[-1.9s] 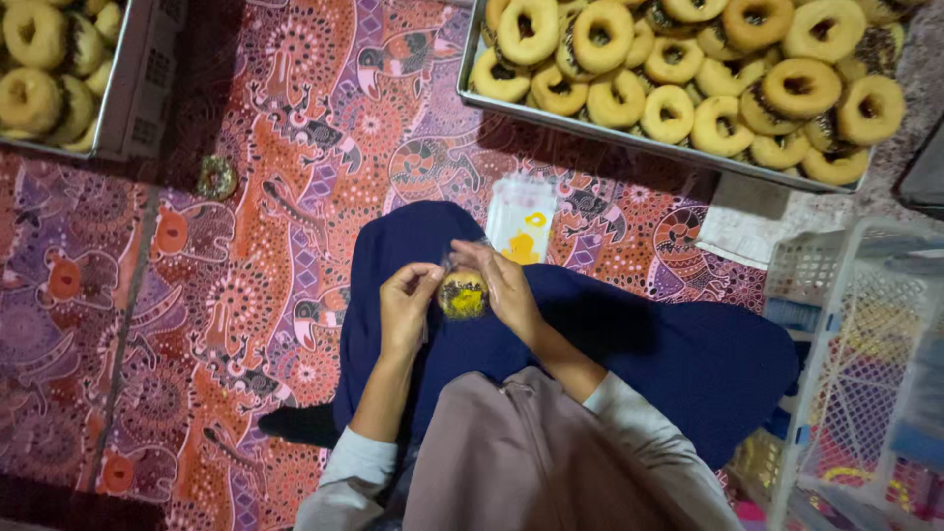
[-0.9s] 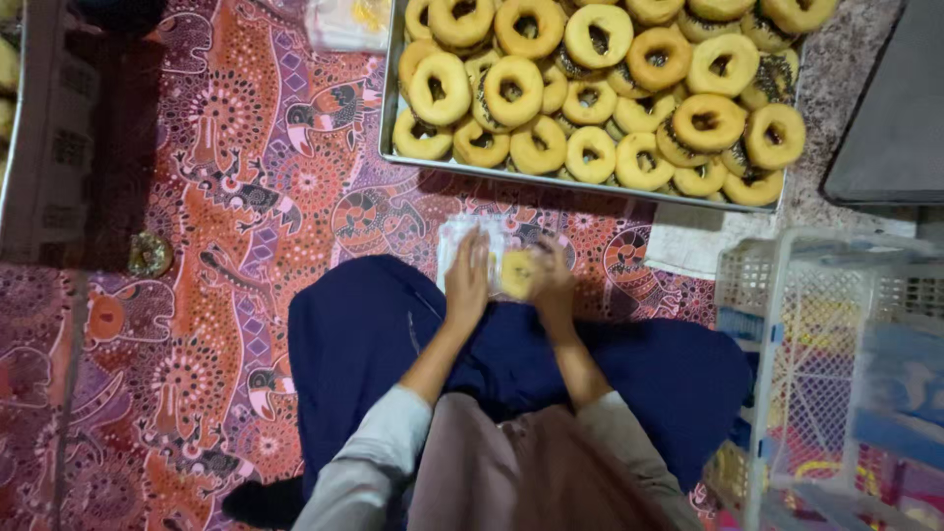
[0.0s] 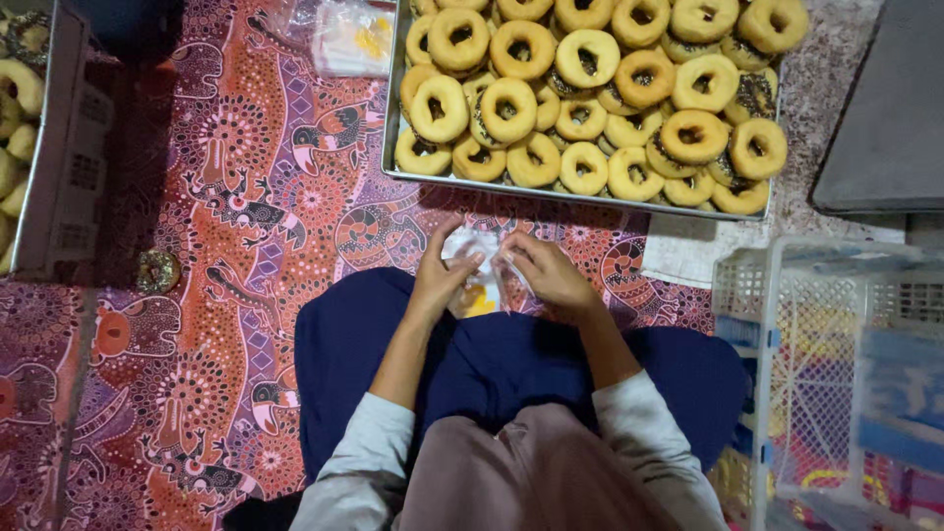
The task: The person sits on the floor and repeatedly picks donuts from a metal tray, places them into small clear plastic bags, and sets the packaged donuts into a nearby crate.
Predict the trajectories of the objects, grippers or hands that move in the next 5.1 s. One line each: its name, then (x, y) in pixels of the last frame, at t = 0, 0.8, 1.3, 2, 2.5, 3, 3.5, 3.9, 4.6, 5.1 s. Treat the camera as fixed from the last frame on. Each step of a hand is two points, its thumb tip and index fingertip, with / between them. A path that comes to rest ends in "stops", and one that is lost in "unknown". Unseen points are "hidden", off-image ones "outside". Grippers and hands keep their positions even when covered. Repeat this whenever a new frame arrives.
chocolate sprinkle donut: (507, 109) (507, 109) (507, 109) (499, 218) (460, 193) (383, 299) (374, 380) (374, 382) (370, 353) (506, 309)
clear plastic bag with yellow print: (476, 268) (475, 277) (463, 239) (415, 191) (450, 184) (385, 293) (376, 372) (374, 369) (370, 349) (506, 309)
left hand: (476, 257)/(469, 235) (469, 269)/(469, 261) (455, 236)/(413, 198) (365, 176)/(404, 161) (471, 230)/(405, 193) (422, 336)/(411, 317) (363, 350)/(364, 334) (352, 367)/(348, 347) (347, 363)/(351, 365) (476, 309)/(469, 300)
right hand: (508, 256)/(504, 254) (496, 273)/(490, 265) (472, 274)/(469, 243) (485, 237)/(515, 174) (469, 226)/(489, 176) (421, 304)/(412, 276) (359, 374)/(348, 360) (438, 345)/(422, 324) (400, 340)/(395, 337) (518, 280)/(514, 274)

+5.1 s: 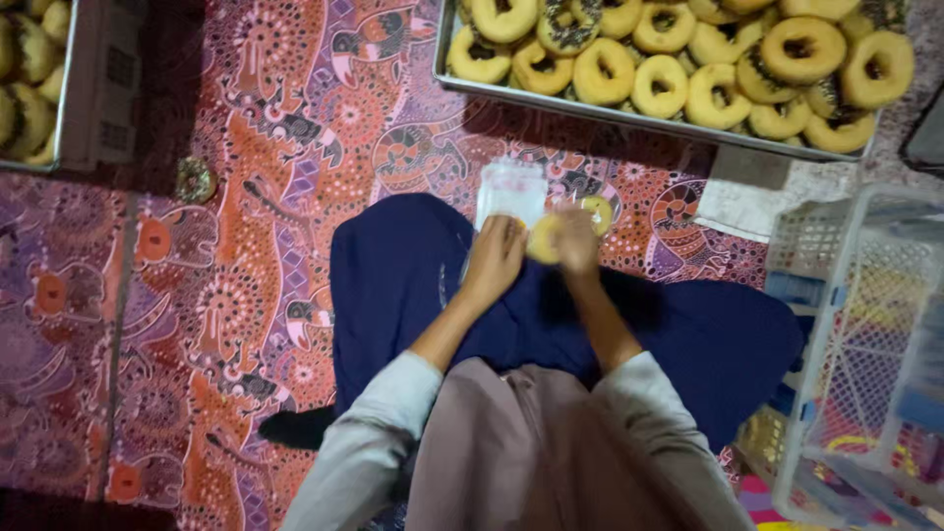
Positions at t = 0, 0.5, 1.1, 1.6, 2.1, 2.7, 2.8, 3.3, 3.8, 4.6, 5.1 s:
chocolate sprinkle donut: (547, 239) (599, 218) stops
chocolate sprinkle donut: (568, 22) (568, 22) (568, 22) (592, 11) (516, 125) (430, 275) (421, 293) (428, 292) (433, 291) (435, 260) (445, 263)
clear plastic bag with yellow print: (547, 239) (598, 218) stops
clear plastic bag with yellow print: (510, 196) (512, 191) (516, 163) (450, 106) (504, 112) (428, 271) (419, 287) (426, 285) (431, 283) (435, 255) (445, 252)
left hand: (519, 234)/(512, 223) (534, 208)/(533, 197) (495, 186)/(439, 136) (401, 84)/(427, 76) (462, 89)/(506, 58) (409, 262)/(412, 249) (395, 261)/(413, 254) (423, 274)/(424, 263) (390, 261)/(406, 249) (402, 247)/(407, 245) (414, 239)/(422, 235)
right hand: (563, 208)/(558, 203) (541, 185)/(557, 168) (520, 200)/(512, 178) (555, 46)/outside (509, 162)/(545, 104) (466, 258)/(471, 239) (436, 288)/(433, 274) (429, 259)/(411, 232) (454, 276)/(441, 253) (462, 221)/(456, 230) (462, 198)/(457, 212)

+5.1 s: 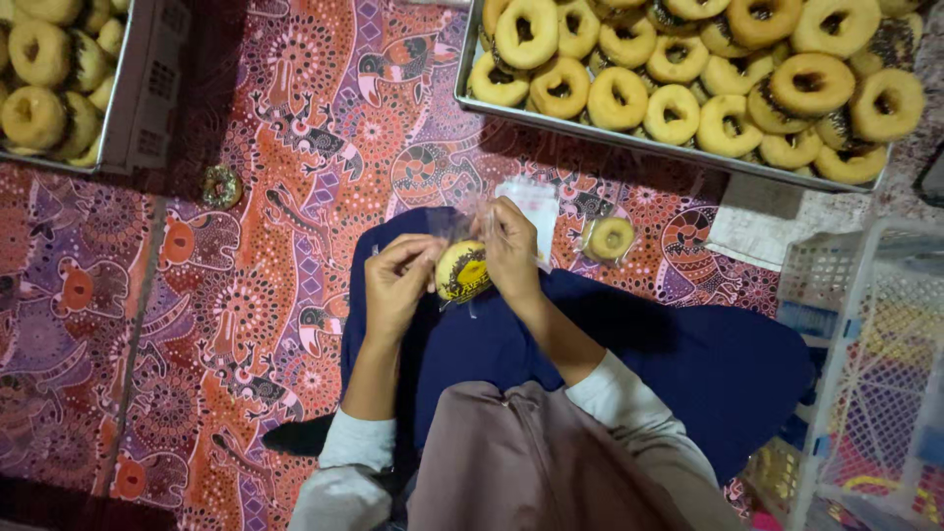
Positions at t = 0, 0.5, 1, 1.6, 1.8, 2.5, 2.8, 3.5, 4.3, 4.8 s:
bagged chocolate sprinkle donut: hidden hidden hidden hidden (621, 244) (909, 506) (844, 494) stops
chocolate sprinkle donut: (611, 237) (611, 237) (611, 237) (623, 239) (626, 239) (917, 508) (865, 497) stops
chocolate sprinkle donut: (463, 271) (447, 275) (428, 238) (608, 238) (624, 235) (931, 510) (915, 507) (881, 499) stops
chocolate sprinkle donut: (527, 31) (527, 31) (527, 31) (527, 31) (527, 31) (527, 31) (527, 31) (527, 31) (550, 21) (493, 165)
clear plastic bag with yellow print: (609, 237) (609, 237) (609, 237) (622, 239) (625, 239) (913, 508) (861, 495) stops
clear plastic bag with yellow print: (463, 261) (449, 263) (429, 236) (608, 238) (624, 235) (931, 510) (916, 507) (881, 499) stops
clear plastic bag with yellow print: (529, 214) (529, 214) (529, 214) (529, 214) (529, 214) (529, 214) (534, 218) (564, 222) (425, 144) (446, 139)
left hand: (434, 251)/(441, 247) (420, 251)/(423, 239) (402, 261)/(401, 266) (584, 224)/(574, 222) (627, 208)/(602, 216) (527, 207)/(521, 208) (522, 219)/(523, 215) (553, 201)/(558, 181) (381, 126)/(406, 117) (401, 121)/(447, 95)
right hand: (481, 214)/(475, 226) (480, 219)/(467, 232) (472, 237)/(472, 242) (633, 240)/(646, 224) (624, 235)/(642, 218) (872, 476)/(941, 479) (907, 416)/outside (583, 234)/(576, 201) (513, 48)/outside (487, 200)/(524, 137)

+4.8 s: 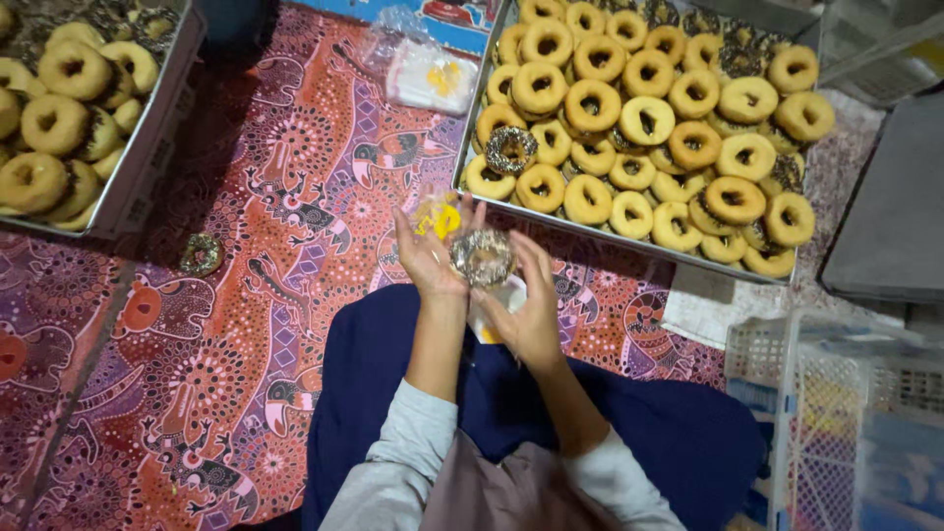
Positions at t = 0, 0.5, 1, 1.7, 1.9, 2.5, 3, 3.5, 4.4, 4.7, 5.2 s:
chocolate sprinkle donut: (482, 257) (493, 254) (457, 357) (436, 389) (425, 381) (425, 368) (534, 332) hidden hidden hidden (574, 343)
chocolate sprinkle donut: (510, 149) (510, 149) (510, 149) (510, 149) (510, 149) (510, 149) (510, 149) (510, 149) (510, 149) (519, 229) (530, 233)
clear plastic bag with yellow print: (441, 233) (492, 253) (455, 357) (434, 385) (423, 369) (425, 363) (534, 332) hidden hidden hidden (574, 343)
clear plastic bag with yellow print: (502, 308) (502, 308) (502, 308) (502, 308) (502, 308) (502, 308) (502, 308) (511, 302) (409, 209) (419, 217) (520, 222)
left hand: (397, 214)/(438, 193) (523, 316)/(514, 305) (437, 356)/(444, 347) (412, 365)/(418, 354) (400, 369)/(401, 349) (396, 374)/(401, 375) (512, 330)/(506, 321) (528, 310)/(523, 294) (380, 191)/(394, 189) (382, 202)/(402, 193) (496, 246)/(468, 207)
right hand: (476, 286)/(509, 234) (509, 284)/(528, 242) (470, 353)/(474, 342) (443, 332)/(435, 311) (459, 366)/(455, 337) (456, 355)/(452, 353) (528, 337)/(528, 334) (529, 293)/(527, 283) (493, 191)/(538, 141) (506, 254)/(535, 203) (513, 258)/(548, 206)

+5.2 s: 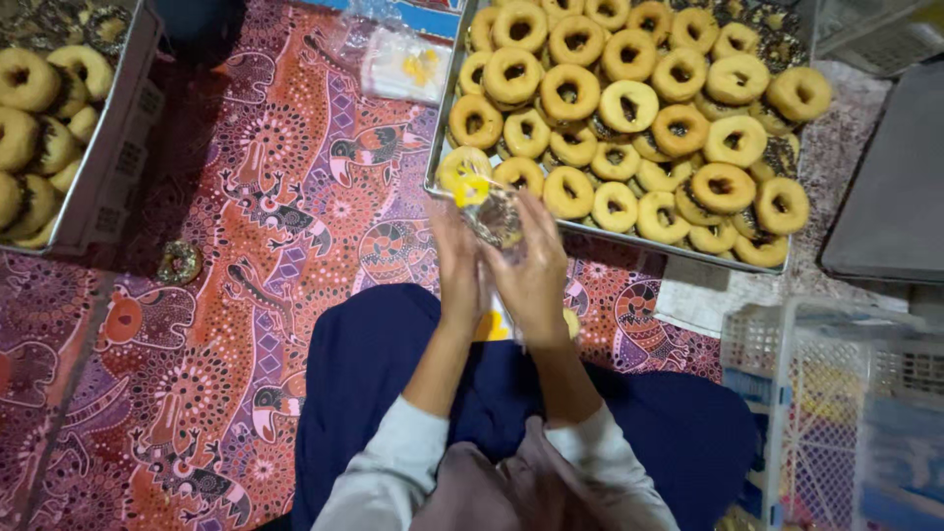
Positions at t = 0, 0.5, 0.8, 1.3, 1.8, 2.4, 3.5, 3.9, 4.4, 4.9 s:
chocolate sprinkle donut: (497, 218) (407, 362) (397, 376) (405, 355) (394, 329) (398, 370) (529, 339) (565, 331) stops
chocolate sprinkle donut: (518, 178) (518, 178) (518, 178) (518, 178) (518, 178) (518, 178) (518, 178) (518, 178) (518, 178) (513, 262)
clear plastic bag with yellow print: (484, 207) (408, 353) (399, 372) (406, 347) (392, 317) (399, 367) (528, 338) (564, 331) stops
clear plastic bag with yellow print: (487, 306) (487, 306) (487, 306) (487, 306) (487, 306) (487, 306) (487, 306) (503, 298) (462, 253) (420, 240)
left hand: (464, 233)/(438, 194) (379, 349)/(389, 342) (384, 354)/(385, 340) (393, 363)/(395, 350) (407, 359)/(392, 337) (380, 360)/(380, 353) (498, 310)/(501, 301) (485, 272)/(479, 249) (432, 226)/(427, 223) (380, 235)/(410, 214)
right hand: (482, 244)/(515, 189) (423, 363)/(417, 354) (399, 373)/(380, 357) (440, 387)/(444, 346) (420, 351)/(414, 334) (417, 351)/(407, 344) (540, 290)/(563, 271) (518, 309)/(518, 296) (512, 245)/(514, 243) (502, 282)/(522, 225)

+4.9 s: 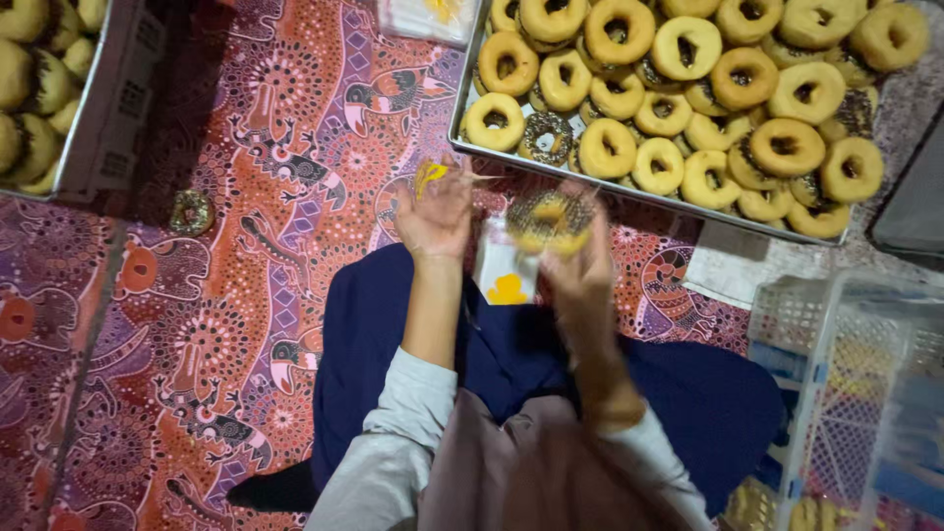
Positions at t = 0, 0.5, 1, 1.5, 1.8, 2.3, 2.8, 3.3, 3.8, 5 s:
chocolate sprinkle donut: hidden hidden hidden hidden hidden hidden hidden hidden (582, 280) (799, 514)
chocolate sprinkle donut: (587, 293) (587, 293) (587, 293) (587, 293) (587, 293) (587, 293) (587, 293) (587, 293) (591, 274) (830, 506)
chocolate sprinkle donut: (549, 223) (491, 218) (465, 245) (411, 345) (416, 345) (399, 343) (411, 333) (499, 317) (596, 267) (853, 508)
clear plastic bag with yellow print: hidden hidden hidden hidden hidden hidden hidden hidden (582, 280) (799, 514)
clear plastic bag with yellow print: (586, 292) (586, 292) (586, 292) (586, 292) (586, 292) (586, 292) (586, 292) (586, 292) (590, 274) (829, 506)
clear plastic bag with yellow print: (438, 189) (481, 199) (458, 228) (415, 330) (420, 335) (404, 326) (413, 325) (496, 314) (592, 265) (851, 508)
left hand: (395, 181)/(428, 158) (488, 234)/(493, 199) (496, 328)/(468, 280) (383, 311)/(395, 304) (398, 312)/(406, 302) (385, 339)/(368, 317) (376, 336)/(381, 337) (475, 330)/(473, 333) (584, 271)/(565, 268) (490, 260)/(488, 243)
right hand: (535, 245)/(560, 179) (503, 256)/(524, 207) (478, 273)/(490, 228) (416, 345)/(414, 338) (403, 336)/(384, 313) (430, 348)/(422, 312) (440, 320)/(427, 316) (519, 339)/(511, 315) (601, 269)/(619, 249) (890, 516)/(903, 519)

